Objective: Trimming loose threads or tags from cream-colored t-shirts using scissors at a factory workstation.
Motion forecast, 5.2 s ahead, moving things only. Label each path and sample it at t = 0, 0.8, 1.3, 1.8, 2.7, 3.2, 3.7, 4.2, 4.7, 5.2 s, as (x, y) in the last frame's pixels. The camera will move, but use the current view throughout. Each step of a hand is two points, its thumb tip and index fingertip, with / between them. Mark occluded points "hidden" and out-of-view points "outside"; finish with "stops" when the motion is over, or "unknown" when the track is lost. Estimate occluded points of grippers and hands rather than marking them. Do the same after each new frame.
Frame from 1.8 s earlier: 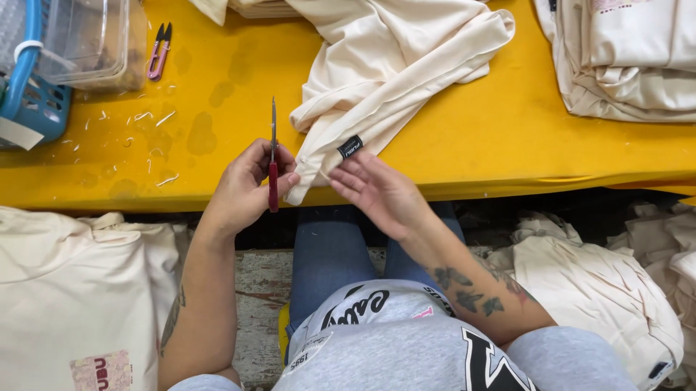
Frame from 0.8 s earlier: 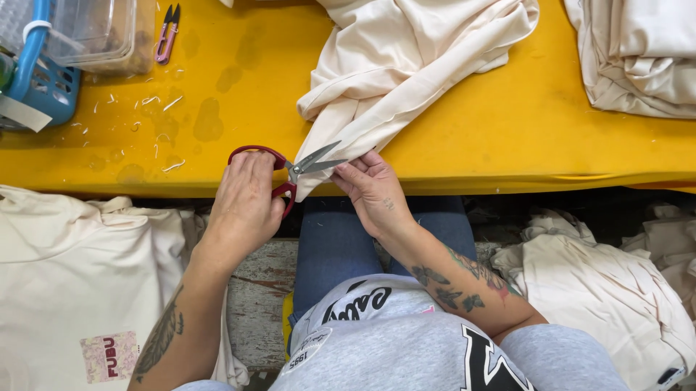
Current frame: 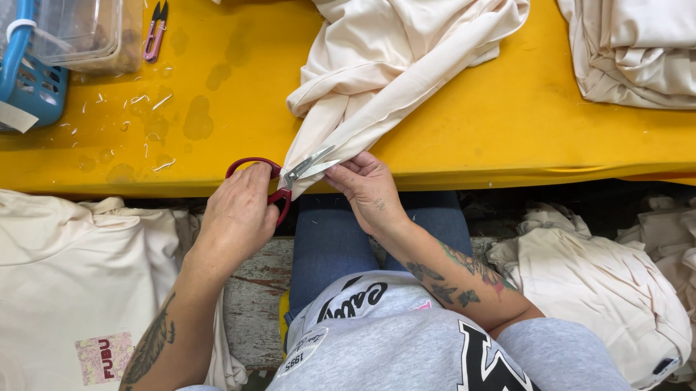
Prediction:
red-handled scissors: (287, 177) (287, 170) (300, 164) (299, 162) (310, 156) (319, 147) (326, 149) (321, 153) (329, 144) (332, 145)
left hand: (266, 208)/(271, 174) (267, 200)/(270, 169) (277, 193)/(282, 166) (275, 190)/(279, 165) (285, 184)/(290, 166) (298, 175)/(298, 145) (301, 178)/(307, 150) (293, 179)/(301, 157) (301, 173)/(308, 141) (303, 173)/(311, 150)
right hand: (323, 167)/(328, 150) (339, 152)/(343, 137) (336, 156)/(341, 140) (359, 138)/(363, 122) (361, 139)/(366, 122) (371, 134)/(378, 119) (368, 141)/(374, 123) (392, 123)/(393, 107) (381, 134)/(388, 117) (376, 138)/(383, 122)

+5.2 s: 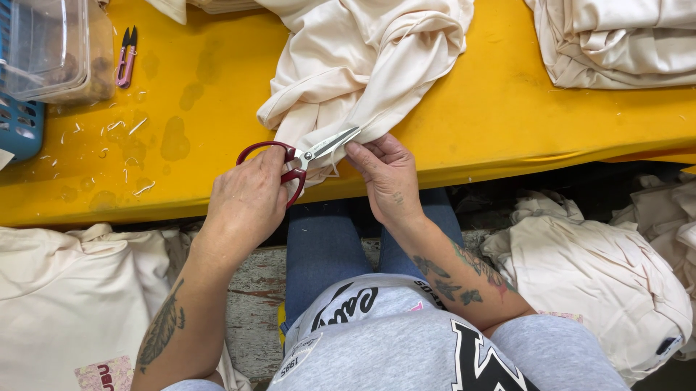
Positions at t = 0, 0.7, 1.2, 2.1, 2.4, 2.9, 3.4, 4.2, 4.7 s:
red-handled scissors: (304, 156) (309, 154) (309, 152) (316, 150) stops
left hand: (278, 186)/(284, 162) (282, 185)/(287, 152) (282, 178)/(289, 155) (287, 177)/(296, 145) (287, 180)/(296, 152) (288, 180)/(294, 146) (294, 180)/(300, 146) (290, 182)/(298, 154) (291, 180)/(297, 145)
right hand: (348, 145)/(353, 128) (361, 138)/(367, 119) (356, 142)/(362, 123) (362, 141)/(368, 122) (361, 141)/(368, 123) (371, 133)/(378, 113) (364, 139)/(371, 120) (365, 138)/(373, 120) (359, 142)/(370, 119)

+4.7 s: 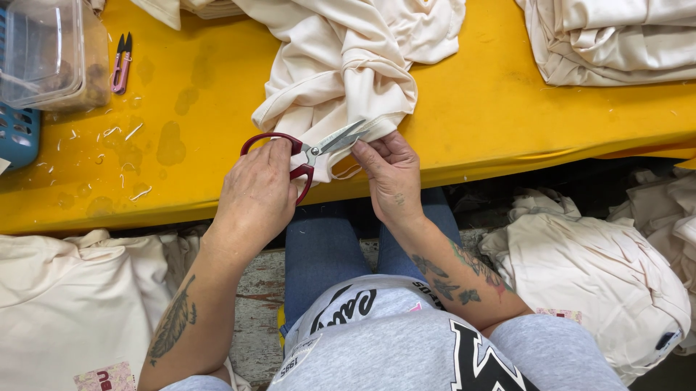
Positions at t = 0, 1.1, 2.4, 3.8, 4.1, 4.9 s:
right hand: (352, 142)/(362, 119) (369, 131)/(378, 108) (373, 129)/(380, 111) (370, 128)/(377, 109) (358, 139)/(364, 119) (369, 128)/(373, 106)

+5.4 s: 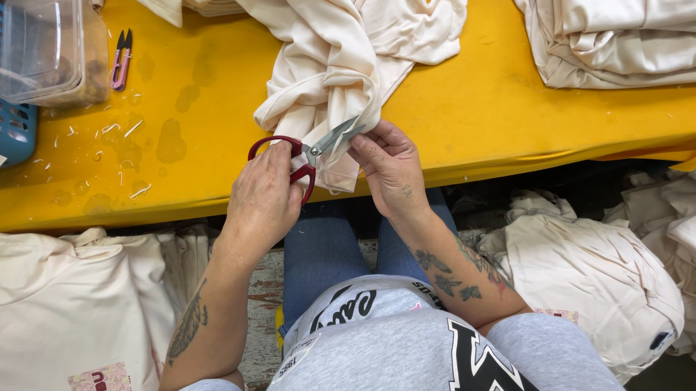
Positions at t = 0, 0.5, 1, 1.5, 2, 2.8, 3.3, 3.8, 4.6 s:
red-handled scissors: (312, 152) (311, 154) (313, 152) (311, 156) (312, 156) (309, 162) (309, 159) (310, 159) (248, 158)
cream t-shirt: (347, 65) (345, 66) (345, 66) (343, 65) (343, 65) (341, 67) (342, 65) (341, 65) (334, 89)
left hand: (290, 185)/(292, 152) (287, 186)/(293, 159) (292, 187)/(295, 154) (296, 188)/(298, 161) (299, 189)/(299, 164) (295, 195)/(295, 165) (296, 192)/(296, 164) (299, 191)/(301, 166) (259, 187)/(248, 165)
right hand: (353, 138)/(359, 117) (353, 137)/(360, 115) (346, 144)/(353, 118) (340, 147)/(351, 113) (339, 155)/(355, 115) (338, 161)/(358, 112) (336, 164)/(356, 113) (331, 167)/(350, 118) (414, 147)/(405, 124)

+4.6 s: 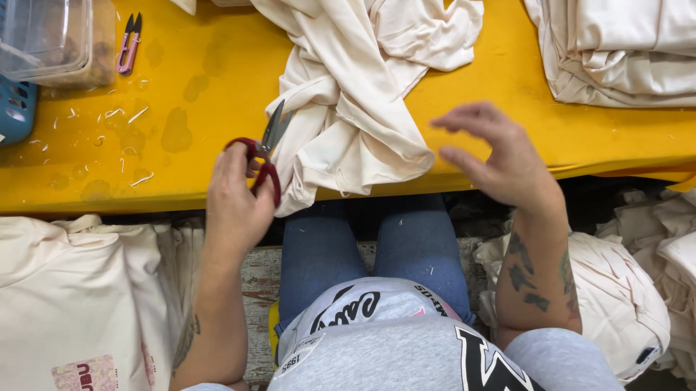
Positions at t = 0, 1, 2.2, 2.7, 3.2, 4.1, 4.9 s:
red-handled scissors: (264, 151) (190, 160) (280, 150) (277, 142) (274, 138) (275, 132) (288, 115)
cream t-shirt: (359, 87) (354, 65) (375, 53) (382, 48) stops
left hand: (272, 180)/(263, 157) (211, 173)/(200, 164) (277, 176)/(268, 165) (270, 174)/(259, 154) (267, 170)/(258, 150) (269, 162)/(257, 142) (277, 144)/(271, 121)
right hand: (435, 150)/(428, 126) outside (336, 92)/(343, 79) (341, 89)/(343, 80) (332, 95)/(340, 81) stops

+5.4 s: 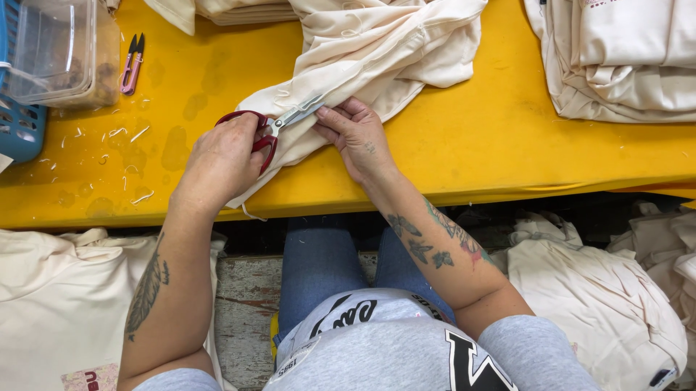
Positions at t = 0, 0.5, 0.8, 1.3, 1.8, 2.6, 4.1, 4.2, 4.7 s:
red-handled scissors: (275, 125) (276, 120) (285, 116) (286, 113) (292, 106) (295, 104) (319, 91) (318, 92) (332, 85)
left hand: (255, 155)/(257, 136) (257, 152)/(255, 127) (266, 146)/(266, 117) (262, 145)/(264, 123) (272, 137)/(272, 110) (271, 134)/(271, 113) (291, 115)/(294, 98) (297, 115)/(292, 101) (303, 109)/(306, 91)
right hand: (314, 111)/(320, 98) (330, 94)/(336, 82) (329, 96)/(334, 84) (341, 84)/(342, 75) (343, 80)/(346, 72) (357, 77)/(359, 74) (363, 78)/(371, 62) (366, 75)/(373, 63) (377, 69)/(385, 51)

